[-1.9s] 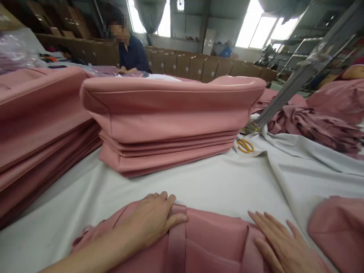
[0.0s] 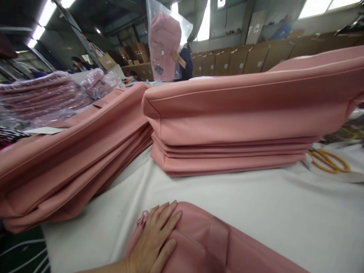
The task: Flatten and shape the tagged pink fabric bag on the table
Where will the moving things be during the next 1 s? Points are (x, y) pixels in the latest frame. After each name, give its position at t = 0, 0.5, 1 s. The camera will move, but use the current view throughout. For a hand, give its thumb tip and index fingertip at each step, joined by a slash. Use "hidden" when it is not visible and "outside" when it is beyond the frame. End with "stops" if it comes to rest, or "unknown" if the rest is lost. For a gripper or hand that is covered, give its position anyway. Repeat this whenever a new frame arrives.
pink fabric bag with tag: (213, 254) (200, 236) outside
left hand: (174, 239)/(180, 213) (177, 241)/(182, 212) (179, 265)/(184, 226)

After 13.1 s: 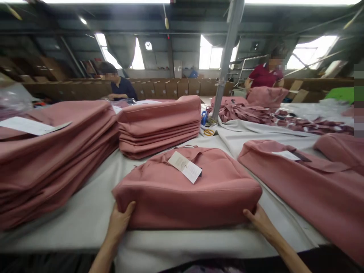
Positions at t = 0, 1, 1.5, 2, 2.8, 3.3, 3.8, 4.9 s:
pink fabric bag with tag: (188, 186) (198, 182) (187, 184) (195, 183) (192, 182) (199, 182) (191, 179) (175, 177)
left hand: (134, 197)/(125, 193) (140, 199)/(126, 192) (178, 197)/(179, 176) (168, 198)/(166, 186) (138, 198)/(144, 182) (139, 197)/(135, 186) (140, 207)/(137, 198) (125, 200)/(130, 204)
right hand: (244, 206)/(243, 195) (245, 201)/(249, 193) (225, 193)/(230, 167) (233, 192)/(230, 177) (251, 198)/(240, 192) unknown

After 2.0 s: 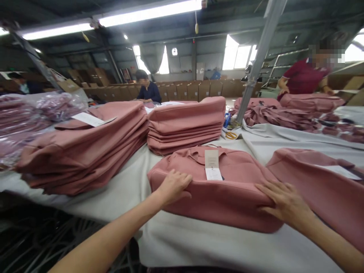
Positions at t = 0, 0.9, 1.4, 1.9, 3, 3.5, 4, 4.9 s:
pink fabric bag with tag: (215, 186) (213, 184) (219, 185) (212, 181) (195, 176) (193, 175) (196, 177) (206, 187)
left hand: (188, 196)/(187, 183) (161, 190)/(167, 177) (161, 189)/(157, 179) (161, 199)/(159, 191) (149, 191)/(152, 195) (155, 183)/(156, 188) (145, 188)/(149, 192) (154, 201)/(167, 196)
right hand: (258, 203)/(255, 186) (282, 214)/(267, 205) unknown

